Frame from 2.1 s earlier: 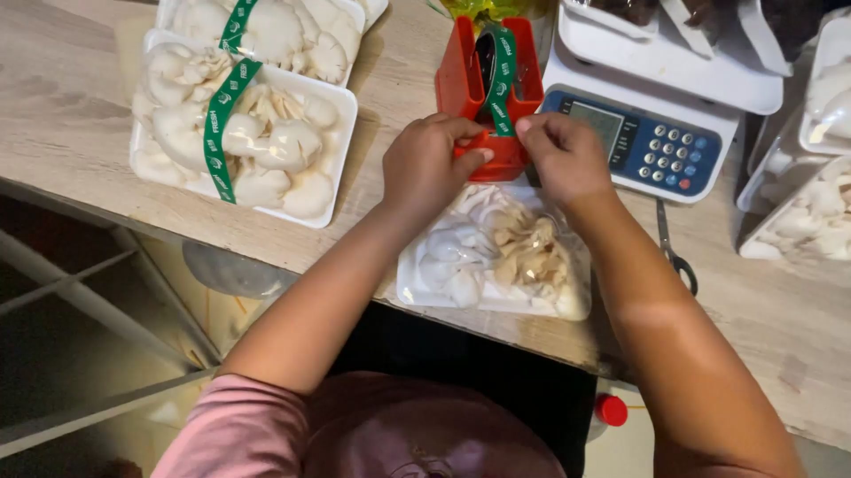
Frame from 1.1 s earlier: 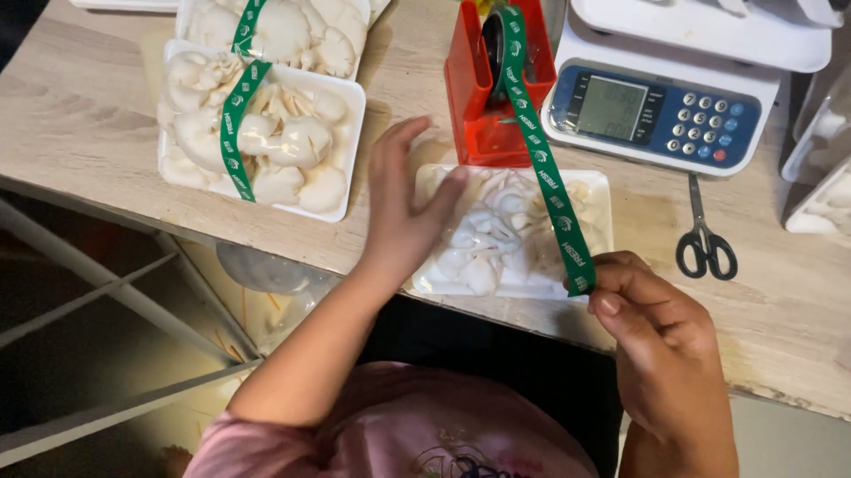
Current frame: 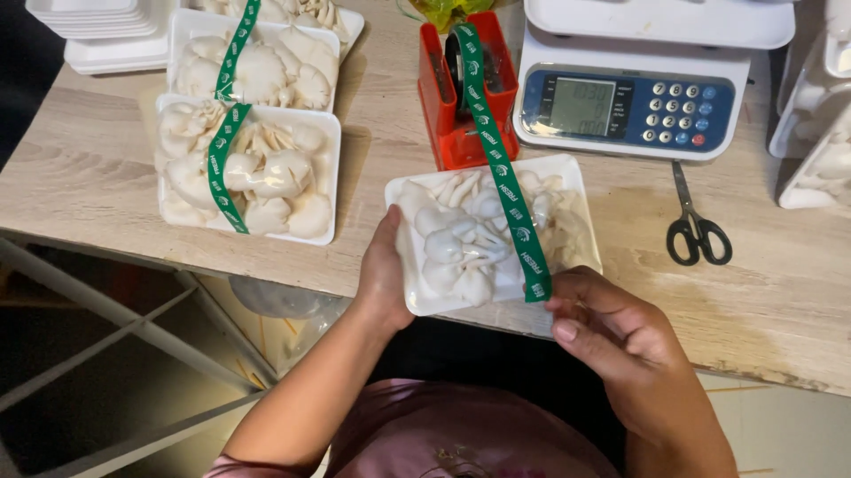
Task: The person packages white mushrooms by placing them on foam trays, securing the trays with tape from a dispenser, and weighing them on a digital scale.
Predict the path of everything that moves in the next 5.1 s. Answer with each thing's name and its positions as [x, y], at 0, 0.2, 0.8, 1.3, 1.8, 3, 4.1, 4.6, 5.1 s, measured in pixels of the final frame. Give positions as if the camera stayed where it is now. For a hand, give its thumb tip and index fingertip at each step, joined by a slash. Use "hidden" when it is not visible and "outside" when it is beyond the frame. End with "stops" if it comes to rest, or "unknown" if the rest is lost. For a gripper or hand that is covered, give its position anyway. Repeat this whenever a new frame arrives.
wrapped tray of white mushrooms: [492, 234] [489, 230] [492, 228] [494, 235] [498, 232] [509, 237] [509, 232] [494, 236] [497, 238]
green printed tape: [501, 166] [498, 168] [506, 186] [516, 200] [514, 197] [506, 194] [495, 173] [491, 149] [496, 144]
right hand: [556, 328]/[541, 304] [553, 333]/[536, 306] [558, 356]/[538, 316] [578, 383]/[564, 340] [579, 392]/[572, 338] [560, 388]/[551, 352] [518, 310]/[507, 331] [542, 159]/[537, 158] [503, 141]/[510, 160]

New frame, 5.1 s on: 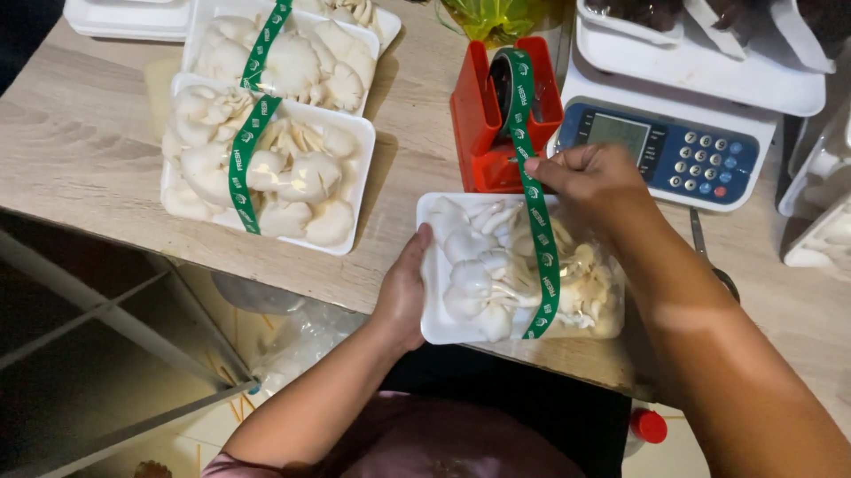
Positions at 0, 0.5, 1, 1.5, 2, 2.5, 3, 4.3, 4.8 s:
wrapped tray of white mushrooms: [520, 268] [522, 268] [521, 267] [519, 267] [517, 271] [518, 289] [519, 332] hidden hidden
wrapped tray of white mushrooms: [824, 236] [824, 236] [824, 236] [824, 236] [824, 236] [824, 236] [824, 236] [824, 236] outside
green printed tape: [529, 173] [528, 172] [528, 170] [526, 164] [542, 220] [516, 108] stops
left hand: [427, 231]/[460, 227] [425, 229]/[458, 228] [424, 229]/[462, 232] [426, 231]/[461, 232] [423, 234]/[448, 220] [426, 251]/[442, 217] [390, 283]/[443, 262] unknown
right hand: [535, 169]/[537, 189] [531, 171]/[538, 184] [529, 164]/[537, 176] [529, 172]/[534, 182] [537, 190]/[538, 190] [560, 207]/[557, 220] [617, 231]/[600, 238] outside outside

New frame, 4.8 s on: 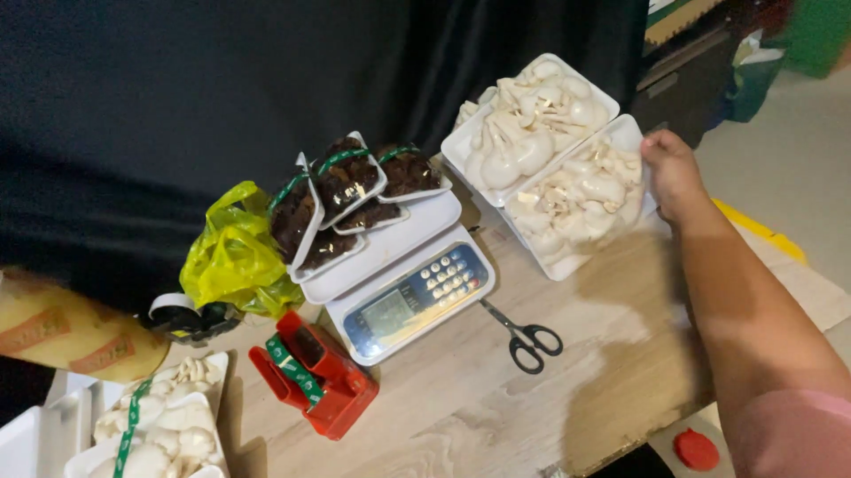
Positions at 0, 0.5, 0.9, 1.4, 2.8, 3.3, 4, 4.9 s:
wrapped tray of white mushrooms: [582, 197] [590, 220] [434, 462] outside outside outside outside outside
green printed tape: [293, 368] [293, 368] [293, 368] [295, 371] [330, 462] [332, 452] [353, 435] [371, 423]
right hand: [645, 142]/[635, 145] [660, 164]/[666, 166] [489, 355]/[491, 358] [332, 377]/[338, 382] outside outside outside outside

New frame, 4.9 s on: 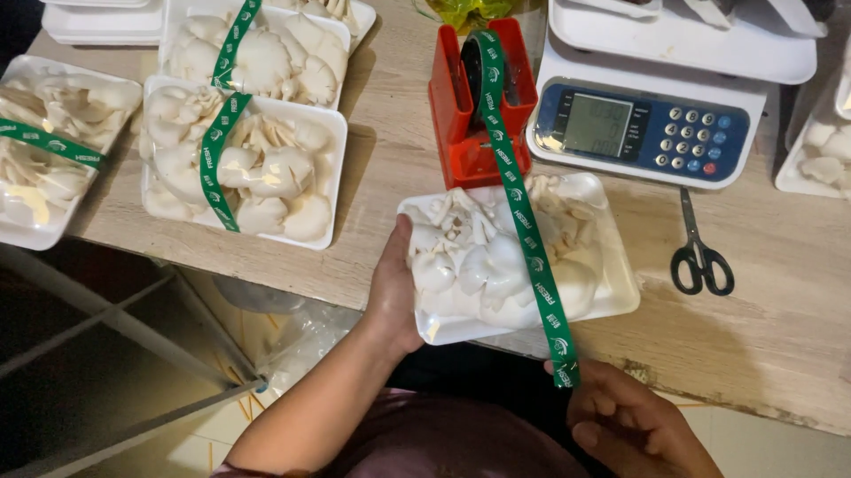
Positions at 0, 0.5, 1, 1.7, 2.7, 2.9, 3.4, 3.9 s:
wrapped tray of white mushrooms: [519, 259] [538, 255] [563, 256] [492, 237] [467, 243] [472, 246] [478, 263] [472, 261]
green printed tape: [520, 207] [514, 203] [508, 195] [505, 158] [504, 145] stops
left hand: [407, 216]/[464, 215] [406, 214]/[472, 212] [410, 213]/[469, 208] [396, 196]/[456, 195] [410, 201]/[465, 208] [412, 203]/[468, 210] [414, 210]/[473, 220] [410, 207]/[470, 217]
right hand: [577, 429]/[553, 365] [554, 399]/[547, 353] [529, 331]/[523, 341] [600, 292]/[591, 286] [506, 157]/[508, 176] [507, 160]/[504, 178] [510, 174]/[509, 193] [502, 162]/[507, 185]

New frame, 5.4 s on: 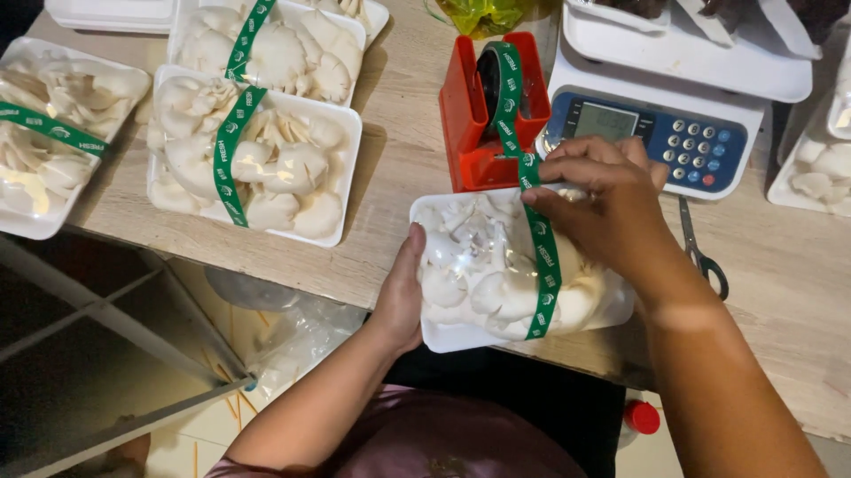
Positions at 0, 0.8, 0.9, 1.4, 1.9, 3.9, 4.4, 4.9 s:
wrapped tray of white mushrooms: [519, 268] [521, 279] [522, 279] [529, 287] [535, 292] hidden hidden hidden
wrapped tray of white mushrooms: [846, 93] [846, 93] [846, 93] [846, 93] [846, 93] [846, 93] outside outside
green printed tape: [527, 166] [507, 105] stops
left hand: [419, 216]/[479, 217] [431, 229]/[484, 227] [429, 231]/[480, 228] [428, 245]/[477, 238] [432, 254]/[491, 240] unknown
right hand: [531, 200]/[533, 183] [532, 206]/[541, 180] [529, 205]/[536, 200] [570, 200]/[555, 208] [549, 208]/[544, 226] outside outside outside

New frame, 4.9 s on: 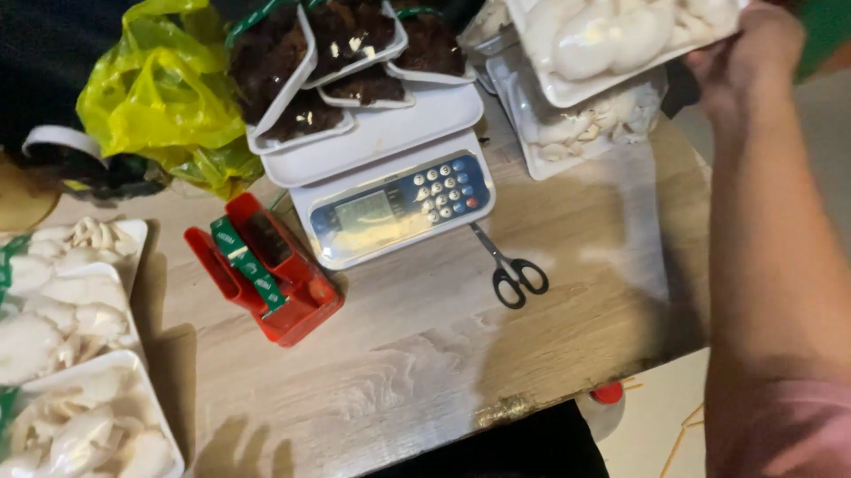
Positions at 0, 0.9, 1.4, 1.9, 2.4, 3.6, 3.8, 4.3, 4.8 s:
wrapped tray of white mushrooms: [625, 29] [386, 406] [386, 406] [386, 406] [386, 406] [370, 407] stops
green printed tape: [247, 264] [247, 264] [253, 260] [299, 340] [326, 387] [332, 369] [329, 370] [332, 372] [335, 347]
right hand: [726, 16]/[724, 4] [471, 338]/[457, 305] [271, 292]/[289, 311] [403, 443]/[395, 451] outside outside outside outside [433, 475]/outside

